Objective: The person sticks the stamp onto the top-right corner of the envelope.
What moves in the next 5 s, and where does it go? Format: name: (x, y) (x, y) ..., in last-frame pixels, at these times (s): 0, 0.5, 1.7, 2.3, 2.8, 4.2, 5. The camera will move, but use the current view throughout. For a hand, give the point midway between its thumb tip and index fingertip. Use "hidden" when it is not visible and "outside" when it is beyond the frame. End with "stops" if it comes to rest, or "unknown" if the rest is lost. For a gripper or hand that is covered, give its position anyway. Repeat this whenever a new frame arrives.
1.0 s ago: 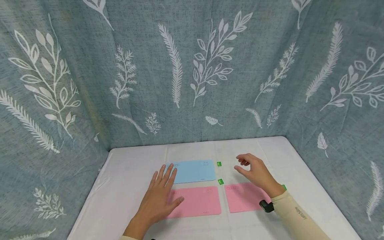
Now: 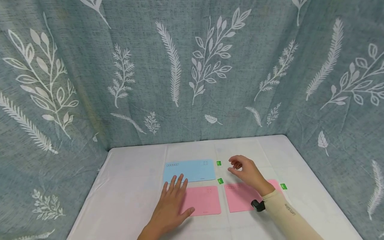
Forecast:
left hand: (183, 190) (186, 193) (192, 200) (192, 201) stops
right hand: (220, 164) (218, 166) (213, 173) (212, 177) (213, 178) (212, 175) (208, 178)

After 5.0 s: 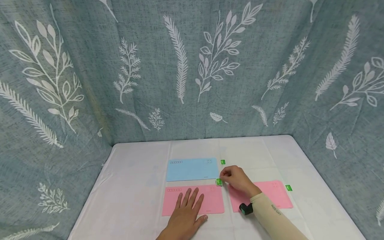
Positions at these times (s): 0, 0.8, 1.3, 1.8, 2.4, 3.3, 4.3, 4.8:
green postage stamp: (219, 181) (215, 182) (213, 184) (211, 186) (209, 186) stops
right hand: (212, 176) (209, 177) (206, 179) (204, 180) (202, 181) stops

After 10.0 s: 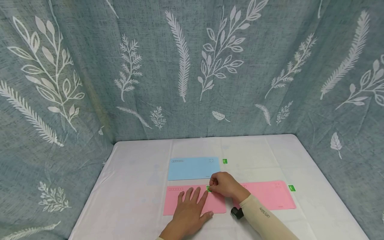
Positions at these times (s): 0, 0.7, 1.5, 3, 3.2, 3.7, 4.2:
left hand: (202, 199) (202, 199) (201, 199) (199, 183) (198, 179) (198, 173) (199, 173)

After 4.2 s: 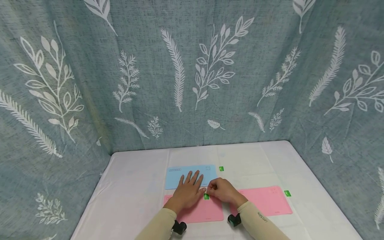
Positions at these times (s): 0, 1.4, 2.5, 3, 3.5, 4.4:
right hand: (200, 190) (211, 165) (213, 164) stops

